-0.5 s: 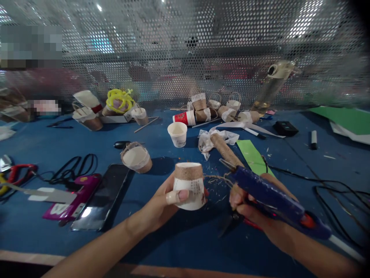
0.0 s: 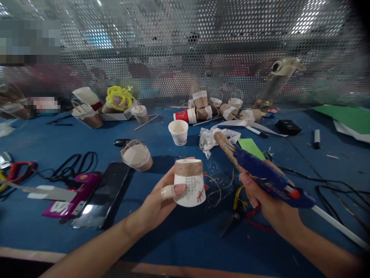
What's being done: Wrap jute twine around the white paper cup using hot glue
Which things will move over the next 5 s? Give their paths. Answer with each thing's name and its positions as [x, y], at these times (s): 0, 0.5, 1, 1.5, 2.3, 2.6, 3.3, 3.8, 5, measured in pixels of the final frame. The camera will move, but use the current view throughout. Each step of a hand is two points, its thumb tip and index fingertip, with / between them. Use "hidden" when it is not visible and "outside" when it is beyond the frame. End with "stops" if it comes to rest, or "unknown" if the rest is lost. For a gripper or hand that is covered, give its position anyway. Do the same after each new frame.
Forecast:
blue hot glue gun: [271, 179] [255, 202] [256, 209] [257, 210] [255, 208] [254, 210] [255, 209] [253, 199] [248, 191]
left hand: [183, 187]/[193, 162] [184, 189]/[189, 157] [186, 190]/[188, 157] [183, 189]/[186, 156] [186, 185]/[184, 159] [186, 184]/[186, 159] [182, 181]/[185, 156] [179, 178]/[188, 160] [199, 186]/[193, 161]
right hand: [239, 178]/[246, 176] [235, 199]/[246, 206] [235, 207]/[251, 209] [235, 204]/[253, 208] [234, 200]/[254, 206] [234, 204]/[256, 208] [233, 202]/[255, 208] [235, 203]/[249, 207] [219, 203]/[226, 181]

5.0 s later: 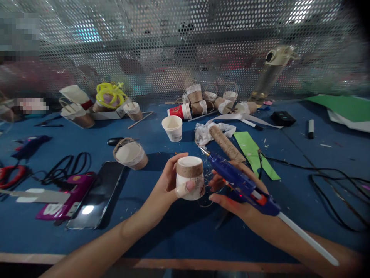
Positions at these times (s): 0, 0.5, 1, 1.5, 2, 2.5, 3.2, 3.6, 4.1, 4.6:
white paper cup partly wrapped in twine: [190, 178] [192, 180] [195, 185] [196, 187] [195, 189] [194, 187] [196, 188] [188, 185] [182, 180] [183, 177]
blue hot glue gun: [242, 183] [241, 176] [239, 171] [237, 171] [236, 173] [235, 173] [234, 174] [241, 183] [247, 196] [248, 204]
left hand: [193, 181]/[187, 157] [195, 184]/[189, 159] [196, 186]/[195, 162] [197, 189]/[197, 164] [197, 193]/[199, 163] [197, 192]/[197, 167] [202, 196]/[201, 167] [189, 191]/[192, 164] [176, 181]/[188, 161] [182, 184]/[183, 156]
right hand: [213, 197]/[220, 175] [216, 182]/[222, 180] [215, 182]/[222, 180] [216, 180]/[221, 174] [214, 182]/[222, 173] [213, 181]/[222, 175] [213, 183]/[222, 174] [219, 186]/[224, 186] [225, 194]/[240, 202] [228, 202]/[245, 202]

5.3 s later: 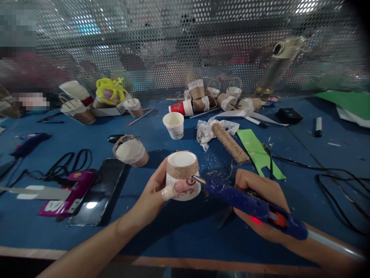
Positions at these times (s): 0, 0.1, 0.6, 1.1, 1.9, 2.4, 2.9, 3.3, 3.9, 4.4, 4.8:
white paper cup partly wrapped in twine: [183, 176] [182, 176] [183, 175] [182, 175] [193, 181] [196, 183] [197, 185] [197, 189] [190, 180] [194, 184] [190, 179]
blue hot glue gun: [253, 207] [254, 204] [253, 205] [249, 196] [243, 182] [242, 173] [242, 173] [240, 174] [242, 171] [247, 185] [256, 196]
left hand: [182, 181]/[184, 154] [179, 181]/[184, 156] [181, 178]/[185, 154] [176, 175]/[184, 158] [193, 186]/[194, 165] [196, 187]/[197, 168] [194, 189]/[198, 170] [196, 194]/[204, 174] [187, 179]/[196, 162] [192, 191]/[199, 164] [184, 178]/[198, 160]
right hand: [235, 198]/[253, 201] [234, 195]/[254, 199] [233, 197]/[255, 202] [233, 191]/[254, 198] [216, 191]/[221, 179] [218, 181]/[224, 178] [219, 181]/[223, 171] [218, 184]/[224, 172] [216, 183]/[221, 182] [223, 189]/[228, 185] [232, 195]/[247, 201]

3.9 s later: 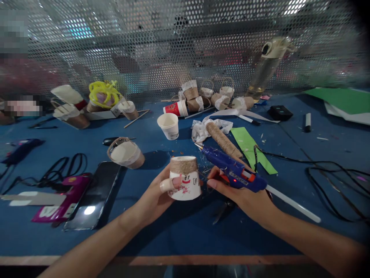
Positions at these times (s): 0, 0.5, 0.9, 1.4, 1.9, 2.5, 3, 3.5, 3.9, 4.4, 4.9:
white paper cup partly wrapped in twine: [184, 178] [188, 182] [183, 177] [179, 175] [178, 173] [178, 173] [176, 174] [184, 177] [188, 177] [191, 181] [192, 182]
blue hot glue gun: [234, 168] [238, 181] [246, 191] [245, 196] [246, 202] [246, 200] [245, 192] [240, 178] [239, 175] [238, 169] [236, 169]
left hand: [180, 178]/[190, 161] [186, 189]/[193, 163] [178, 177]/[191, 159] [173, 174]/[184, 156] [176, 177]/[178, 155] [172, 175]/[179, 154] [168, 176]/[179, 155] [181, 177]/[185, 158] [187, 180]/[189, 163] [188, 185]/[192, 166] [188, 188]/[191, 166]
right hand: [209, 181]/[214, 179] [216, 186]/[221, 182] [225, 191]/[238, 196] [227, 191]/[242, 194] [229, 192]/[243, 197] [231, 194]/[244, 195] [226, 188]/[245, 195] [212, 193]/[219, 170] [211, 183]/[217, 179] [212, 180]/[220, 176] [213, 179]/[221, 178]

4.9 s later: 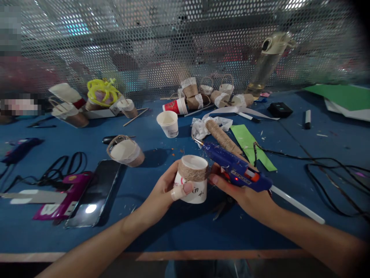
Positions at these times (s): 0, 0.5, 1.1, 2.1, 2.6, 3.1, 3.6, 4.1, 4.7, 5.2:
white paper cup partly wrapped in twine: [192, 179] [193, 185] [185, 175] [179, 174] [177, 173] [178, 172] [176, 171] [176, 170] [174, 170] [179, 168]
blue hot glue gun: [236, 166] [236, 168] [239, 168] [245, 188] [245, 187] [245, 193] [244, 190] [243, 189] [242, 186] [242, 191]
left hand: [187, 185]/[191, 163] [189, 190]/[197, 169] [184, 184]/[190, 162] [170, 175]/[180, 147] [167, 174]/[184, 155] [171, 176]/[181, 153] [170, 172]/[178, 152] [168, 170]/[176, 152] [166, 168]/[178, 152] [173, 169]/[177, 155]
right hand: [213, 176]/[221, 175] [210, 182]/[221, 175] [211, 178]/[216, 175] [221, 186]/[238, 191] [225, 186]/[240, 192] [224, 191]/[244, 194] [226, 186]/[243, 193] [225, 186]/[240, 192] [226, 184]/[241, 192] [224, 187]/[242, 194]

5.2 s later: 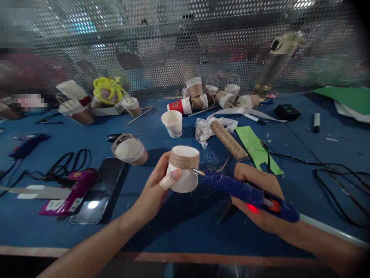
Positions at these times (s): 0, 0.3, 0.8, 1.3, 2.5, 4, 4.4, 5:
white paper cup partly wrapped in twine: [183, 169] [180, 169] [185, 171] [195, 176] [198, 181] [188, 181] [184, 173] [171, 179]
blue hot glue gun: [249, 195] [248, 189] [250, 164] [248, 173] [242, 168] [258, 168] [266, 204] [273, 181]
spool of jute twine: [228, 140] [228, 140] [228, 140] [228, 140] [228, 140] [238, 140] [260, 152] [260, 152]
left hand: [178, 169]/[182, 155] [171, 167]/[181, 154] [175, 168]/[185, 155] [191, 175]/[194, 163] [193, 175]/[204, 163] [179, 184]/[200, 166] [175, 175]/[192, 164] [156, 183]/[180, 157]
right hand: [230, 190]/[249, 198] [231, 187]/[249, 196] [228, 167]/[235, 171] [216, 182]/[223, 175] [216, 176]/[225, 173] [227, 171]/[237, 171] [232, 212]/[242, 203] [238, 176]/[249, 181]

